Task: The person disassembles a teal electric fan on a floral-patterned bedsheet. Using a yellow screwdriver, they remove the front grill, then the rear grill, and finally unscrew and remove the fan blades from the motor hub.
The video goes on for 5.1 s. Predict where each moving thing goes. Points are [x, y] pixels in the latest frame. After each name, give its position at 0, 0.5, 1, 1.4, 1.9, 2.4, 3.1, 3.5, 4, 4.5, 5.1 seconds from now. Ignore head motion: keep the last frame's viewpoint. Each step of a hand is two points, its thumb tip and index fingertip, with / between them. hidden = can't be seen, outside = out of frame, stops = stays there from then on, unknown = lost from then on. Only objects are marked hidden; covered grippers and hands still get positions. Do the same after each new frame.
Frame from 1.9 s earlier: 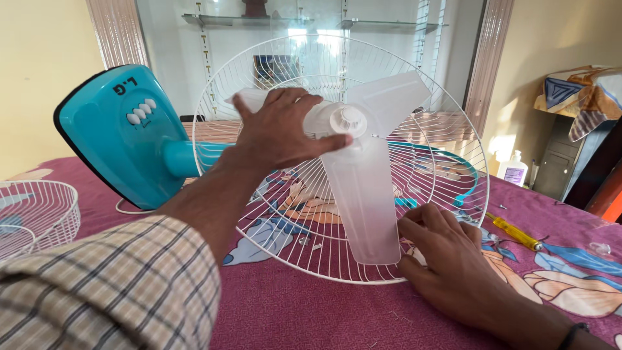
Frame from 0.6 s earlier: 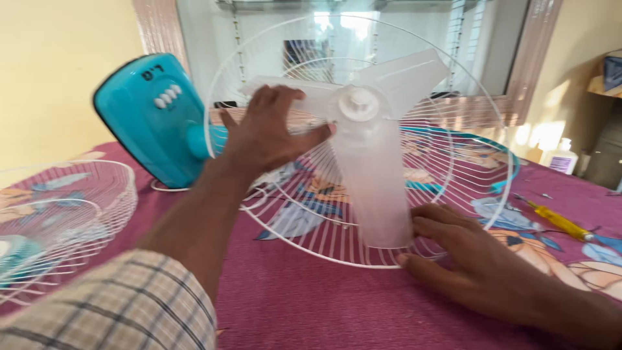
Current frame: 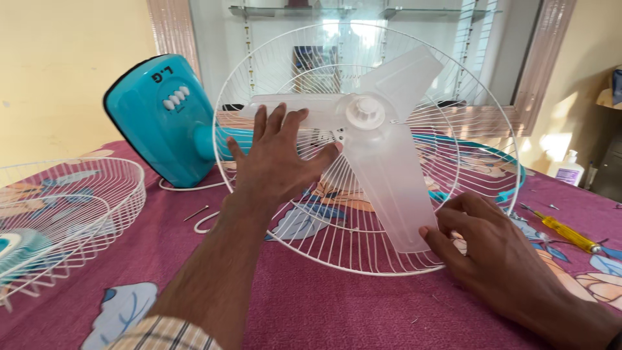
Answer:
translucent three-blade fan propeller: [366, 118] [376, 121] [364, 126] [350, 123] [346, 125] [359, 118] [353, 113] [350, 118] [347, 117] [343, 116] [338, 120]
white plastic blade cap nut: [365, 111] [365, 111] [365, 111] [365, 111] [365, 111] [365, 111] [365, 111] [344, 107] [340, 107] [338, 107] [334, 112]
left hand: [339, 152]/[302, 114] [338, 170]/[307, 126] [319, 175]/[290, 123] [302, 174]/[276, 122] [294, 154]/[269, 125] [353, 121]/[323, 78] [364, 148]/[314, 103] [360, 155]/[310, 109] [356, 155]/[308, 111] stops
right hand: [422, 232]/[436, 235] [437, 231]/[464, 202] [412, 254]/[429, 232] [400, 259]/[400, 233] [414, 226]/[414, 229] [432, 207]/[425, 205] [397, 96]/[394, 75] [375, 137]/[365, 105] [362, 125]/[351, 89] [345, 121]/[339, 93] [331, 118]/[345, 102]

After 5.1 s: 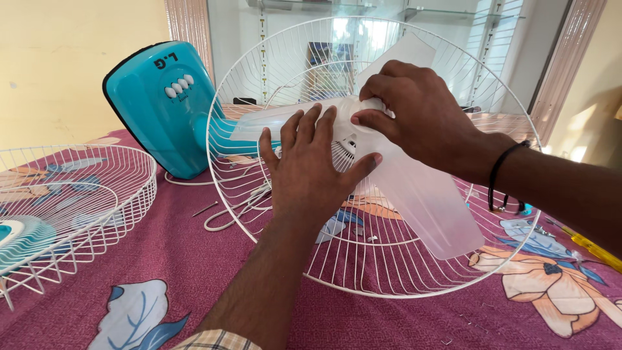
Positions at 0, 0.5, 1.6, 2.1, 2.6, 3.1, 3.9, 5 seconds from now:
translucent three-blade fan propeller: [363, 122] [372, 121] [382, 117] stops
white plastic blade cap nut: [361, 114] [371, 113] [380, 109] stops
left hand: [379, 159]/[329, 109] [380, 159]/[328, 112] [376, 127]/[360, 86] [406, 119]/[364, 97] [399, 116]/[367, 105] [384, 128]/[386, 91] [403, 102]/[359, 126] [399, 118]/[357, 110]
right hand: [357, 120]/[372, 103] [403, 152]/[422, 147] [418, 159]/[425, 179] stops

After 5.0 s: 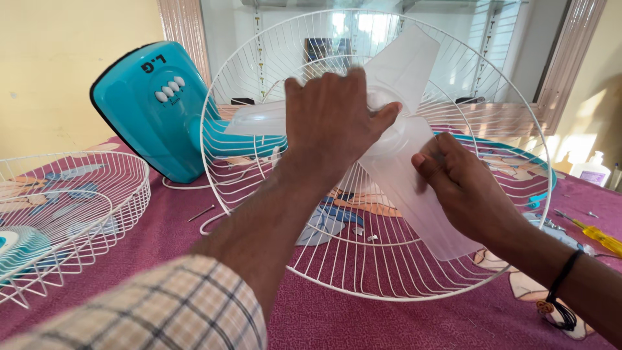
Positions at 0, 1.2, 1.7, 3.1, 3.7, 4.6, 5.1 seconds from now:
left hand: [397, 112]/[353, 107] [397, 104]/[374, 98] [388, 115]/[372, 93] [395, 106]/[366, 95] [401, 112]/[349, 87] [394, 108]/[365, 94] [388, 113]/[371, 88]

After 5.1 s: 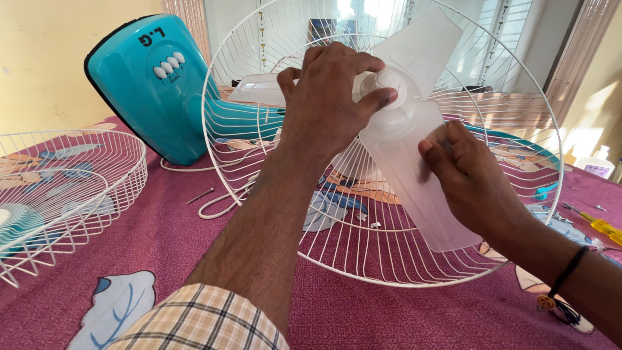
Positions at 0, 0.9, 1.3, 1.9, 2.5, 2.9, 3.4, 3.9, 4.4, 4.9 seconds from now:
left hand: [396, 99]/[379, 71] [397, 97]/[374, 79] [385, 101]/[379, 71] [412, 91]/[362, 85] [381, 102]/[379, 73] [406, 76]/[358, 55] [405, 94]/[378, 71] [400, 104]/[374, 40] [412, 87]/[361, 68] [390, 97]/[379, 71]

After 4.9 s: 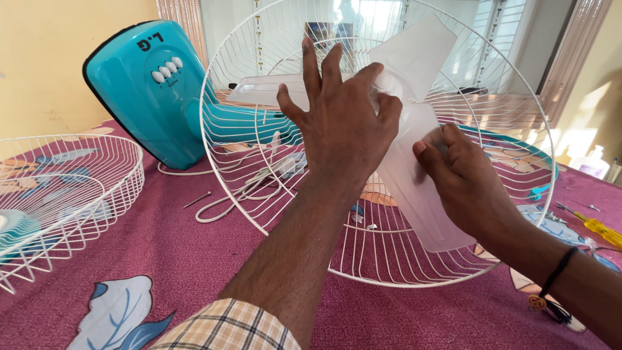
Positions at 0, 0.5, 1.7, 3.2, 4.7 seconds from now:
left hand: [383, 101]/[373, 74] [396, 92]/[354, 68] [403, 97]/[370, 58] [384, 107]/[401, 77] [399, 93]/[378, 72]

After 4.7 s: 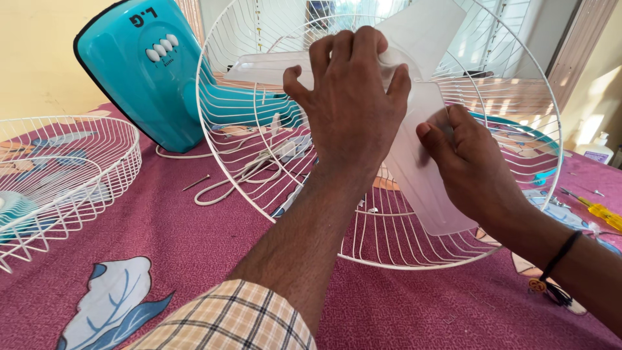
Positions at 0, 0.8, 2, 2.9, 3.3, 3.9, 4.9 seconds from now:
left hand: [402, 72]/[380, 48] [367, 59]/[357, 32] [378, 29]/[333, 20] [369, 53]/[360, 16] [411, 66]/[359, 43] [375, 66]/outside [386, 73]/[402, 45]

